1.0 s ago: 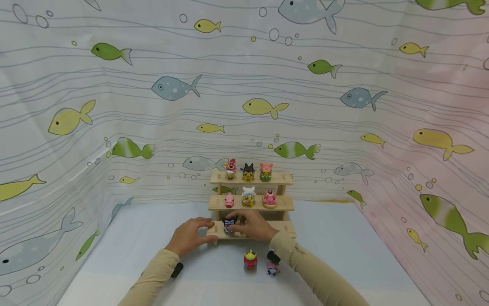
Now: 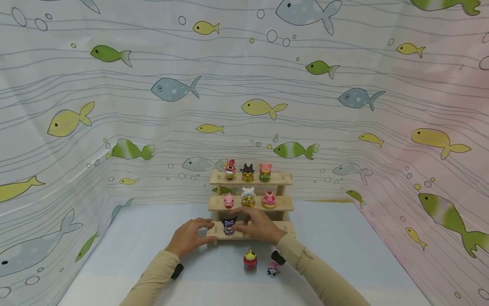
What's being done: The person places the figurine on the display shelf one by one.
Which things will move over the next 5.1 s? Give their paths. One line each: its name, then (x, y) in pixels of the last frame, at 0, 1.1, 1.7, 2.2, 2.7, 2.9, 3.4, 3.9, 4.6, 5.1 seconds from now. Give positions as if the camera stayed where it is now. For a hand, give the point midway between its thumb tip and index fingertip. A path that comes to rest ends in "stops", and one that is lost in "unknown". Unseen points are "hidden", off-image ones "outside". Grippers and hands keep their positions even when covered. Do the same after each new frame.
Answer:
small pink and purple figurine: (272, 269) (272, 269) (272, 269) (272, 269) (273, 268) (273, 268) (272, 269) (272, 262) (267, 238) (253, 229)
right hand: (227, 222) (256, 234) (268, 244) (271, 256) (267, 269) (267, 271) (267, 270) (267, 262) (262, 238) (248, 228)

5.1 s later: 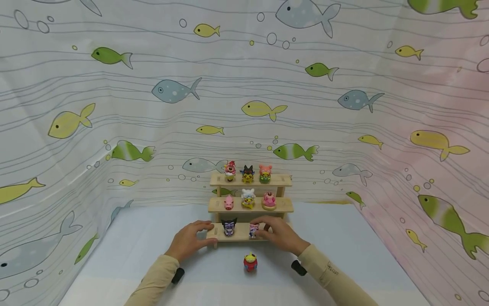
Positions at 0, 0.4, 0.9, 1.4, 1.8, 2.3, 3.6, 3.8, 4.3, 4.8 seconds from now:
red and yellow figurine: (251, 263) (251, 263) (251, 263) (251, 263) (251, 263) (251, 263) (251, 263) (251, 261) (252, 262) (262, 246)
right hand: (249, 229) (246, 224) (245, 228) (245, 228) (247, 227) (254, 225) (246, 262) (246, 264) (247, 264) (257, 248)

